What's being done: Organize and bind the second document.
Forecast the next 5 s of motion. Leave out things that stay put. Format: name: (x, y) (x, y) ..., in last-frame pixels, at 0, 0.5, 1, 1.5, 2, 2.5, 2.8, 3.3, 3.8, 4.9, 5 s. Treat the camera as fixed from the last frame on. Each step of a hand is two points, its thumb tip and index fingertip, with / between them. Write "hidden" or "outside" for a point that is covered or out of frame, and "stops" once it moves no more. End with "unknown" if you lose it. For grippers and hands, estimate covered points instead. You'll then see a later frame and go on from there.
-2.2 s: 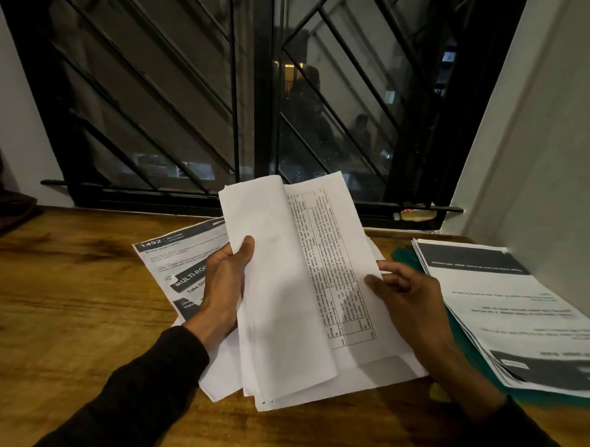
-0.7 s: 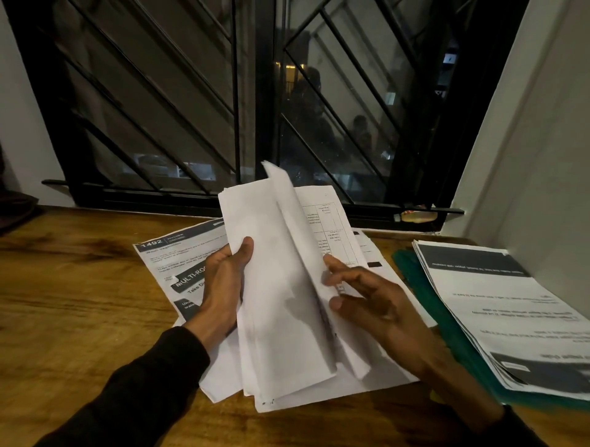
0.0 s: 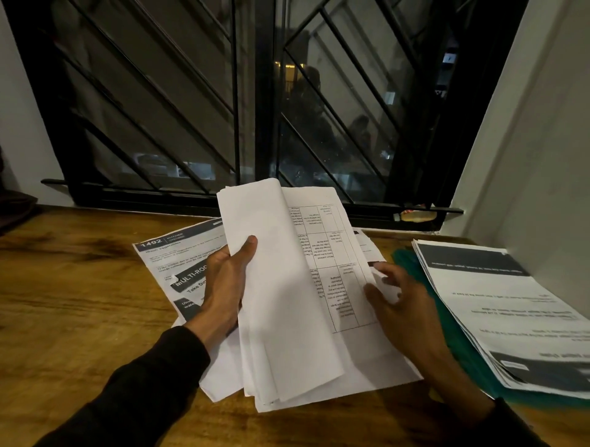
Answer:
paper packet headed 3793 Kitchen: (300, 286) (300, 284) (301, 282) (294, 282) (299, 284) (300, 282) (300, 282) (298, 284) (298, 277) (312, 285) (311, 284)
left hand: (256, 238)/(259, 236) (253, 237)/(256, 238) (252, 237)/(255, 237) (246, 228)/(253, 229) (258, 241)/(260, 239) (253, 239)/(257, 235) (253, 239)/(256, 236) (252, 239)/(253, 234) (265, 242)/(263, 239) (273, 250)/(271, 237) (272, 250)/(271, 237)
right hand: (363, 283)/(371, 263) (372, 283)/(372, 267) (370, 280)/(373, 277) (309, 324)/(300, 299) (355, 284)/(361, 263) (371, 283)/(373, 268) (370, 283)/(373, 272) (338, 292)/(335, 283) (288, 351)/(274, 313) (365, 279)/(364, 262) (365, 279)/(363, 263)

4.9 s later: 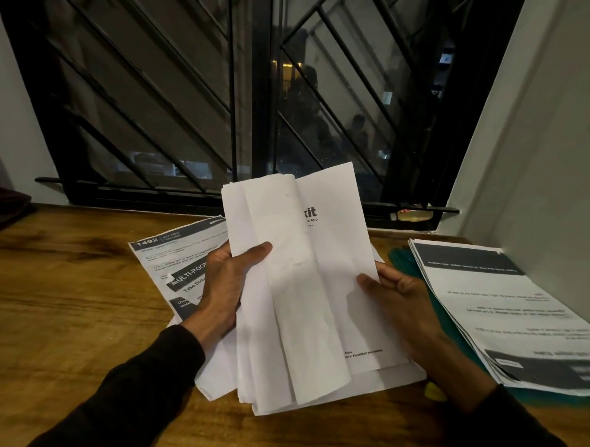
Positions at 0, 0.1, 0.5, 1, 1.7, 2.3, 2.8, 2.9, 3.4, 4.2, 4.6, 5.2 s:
paper packet headed 3793 Kitchen: (309, 284) (308, 283) (308, 284) (326, 183) (321, 222) (324, 223) (325, 236) (324, 231) (342, 283) (345, 290) (333, 291) (335, 291)
yellow and silver stapler: (435, 392) (435, 392) (435, 392) (435, 392) (435, 392) (435, 392) (435, 392) (435, 392) (435, 392) (438, 375) (393, 386) (352, 371)
left hand: (270, 249)/(268, 236) (269, 249)/(268, 236) (242, 217)/(269, 232) (269, 170)/(276, 152) (236, 194)/(243, 191) (233, 223)/(244, 214) (249, 253)/(263, 256) (249, 249)/(262, 253) (269, 302)/(283, 295) (288, 321)/(298, 310) (288, 323)/(298, 312) (302, 325)/(312, 313)
right hand: (362, 278)/(361, 261) (362, 278)/(360, 262) (372, 261)/(357, 265) (372, 216)/(371, 204) (388, 173)/(396, 180) (412, 209)/(409, 207) (396, 266)/(399, 254) (400, 258)/(403, 248) (412, 273)/(421, 274) (424, 395)/(413, 374) (388, 360)/(355, 331) (330, 341)/(320, 368)

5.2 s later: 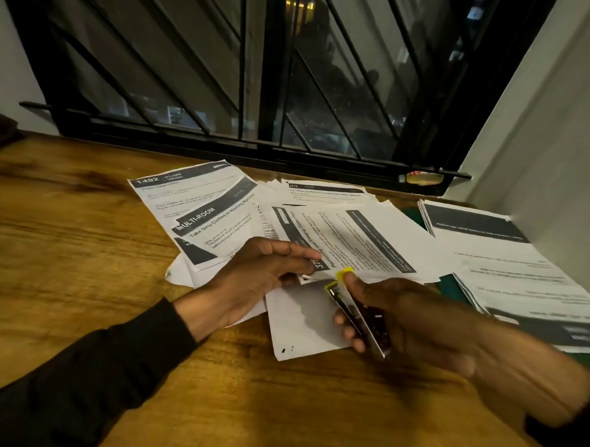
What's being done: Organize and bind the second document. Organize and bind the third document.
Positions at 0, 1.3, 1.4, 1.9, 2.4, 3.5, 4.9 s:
paper packet headed 3793 Kitchen: (346, 240) (353, 242) (353, 242) (355, 243) (350, 244) (368, 146) (538, 273)
yellow and silver stapler: (360, 313) (351, 302) (352, 302) (358, 303) (387, 328) (453, 358) (453, 358)
left hand: (310, 270)/(321, 259) (317, 269)/(330, 262) (314, 250)/(329, 252) (301, 231)/(324, 252) (313, 276)/(310, 237) (320, 157)/(323, 138) (353, 225)/(351, 228)
right hand: (342, 283)/(328, 309) (328, 266)/(324, 262) (328, 265)/(326, 265) (334, 263)/(331, 262) (360, 345)/(362, 318) (435, 169)/(432, 154) (564, 319)/(560, 295)

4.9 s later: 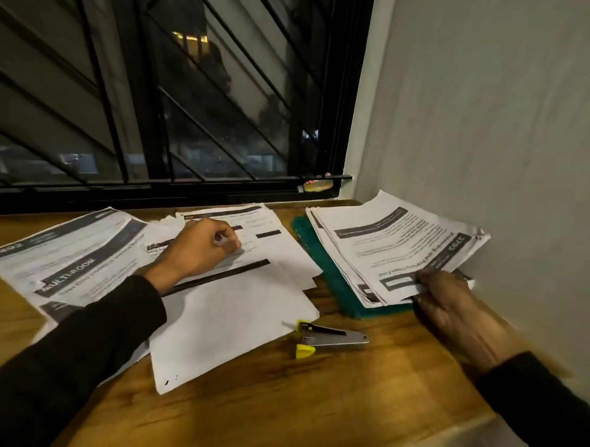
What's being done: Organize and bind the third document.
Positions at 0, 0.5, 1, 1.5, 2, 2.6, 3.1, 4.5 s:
paper packet headed 3793 Kitchen: (406, 244) (386, 245) (373, 248) stops
sheet headed MULTI-ROOM: (106, 269) (106, 269) (106, 269) (106, 269) (106, 269) (122, 265) (116, 251) (109, 278)
sheet headed 1492 Kitchen: (60, 258) (60, 258) (60, 258) (60, 258) (63, 243) (70, 232) (48, 231) (48, 231)
sheet with two thin dark bands: (226, 300) (226, 300) (226, 300) (238, 286) (274, 336) stops
left hand: (240, 244)/(239, 247) (195, 262)/(179, 247) (183, 273)/(148, 241) (158, 253)/(126, 237) (50, 259)/(32, 243) (99, 250)/(82, 260) (91, 246)/(86, 243) (95, 227)/(92, 221)
right hand: (416, 277)/(410, 258) (421, 273)/(423, 265) (257, 290)/(273, 260) (271, 269)/(279, 230) (150, 346)/(141, 297) (150, 335)/(151, 294) (150, 336)/(158, 291) (196, 203)/(181, 225)

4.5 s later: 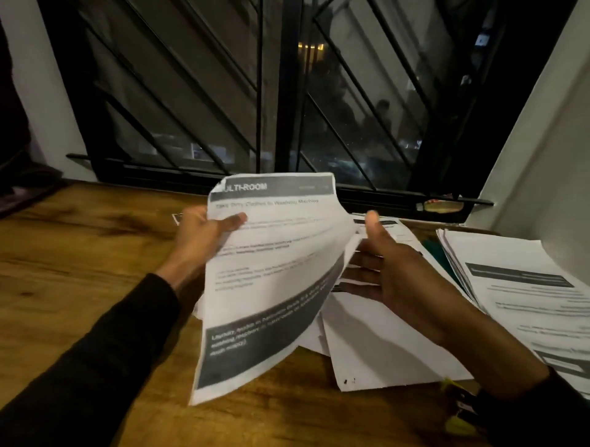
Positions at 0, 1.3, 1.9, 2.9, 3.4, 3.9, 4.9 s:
sheet headed MULTI-ROOM: (269, 277) (353, 292) (350, 293) (354, 292) (353, 296) (344, 316) (339, 360)
sheet headed 1492 Kitchen: (177, 219) (238, 228) (265, 251) (267, 239) (276, 233) (242, 226) (242, 226)
bunch of printed sheets with QR code page: hidden hidden hidden hidden (211, 160) (259, 178) (326, 261)
left hand: (246, 218)/(245, 212) (205, 231)/(206, 212) (236, 253)/(236, 219) (252, 247)/(250, 237) (169, 122)/(142, 68) (176, 133)/(152, 107) (294, 276)/(274, 246)
right hand: (368, 219)/(333, 235) (386, 281)/(384, 272) (384, 280)/(379, 274) (382, 281)/(379, 275) (385, 280)/(384, 271) (386, 280)/(395, 259) (362, 267)/(360, 261)

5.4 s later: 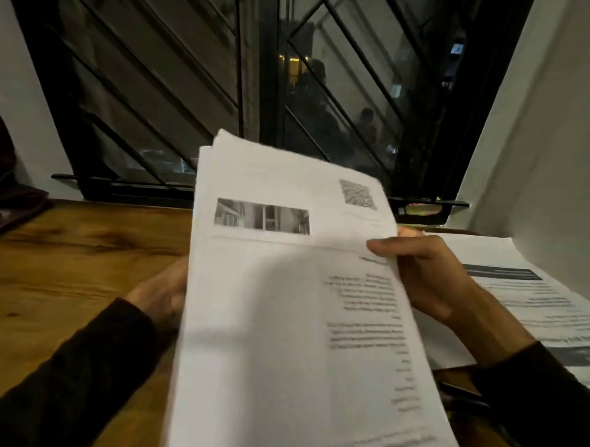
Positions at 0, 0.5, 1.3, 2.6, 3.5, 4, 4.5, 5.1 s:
bunch of printed sheets with QR code page: (300, 295) (309, 307) (329, 249) (306, 289) (314, 279) (314, 300) (313, 305) (303, 276)
left hand: (231, 242)/(245, 247) (253, 259)/(262, 246) (262, 267)/(263, 239) (256, 256)/(266, 246) (225, 240)/(236, 229) (244, 253)/(238, 221) (247, 251)/(255, 243) (206, 234)/(208, 230)
right hand: (368, 250)/(344, 229) (355, 272)/(355, 261) (385, 253)/(384, 250) (358, 277)/(360, 266) (397, 262)/(397, 262) (362, 278)/(362, 268) (359, 278)/(361, 264) (400, 266)/(401, 258)

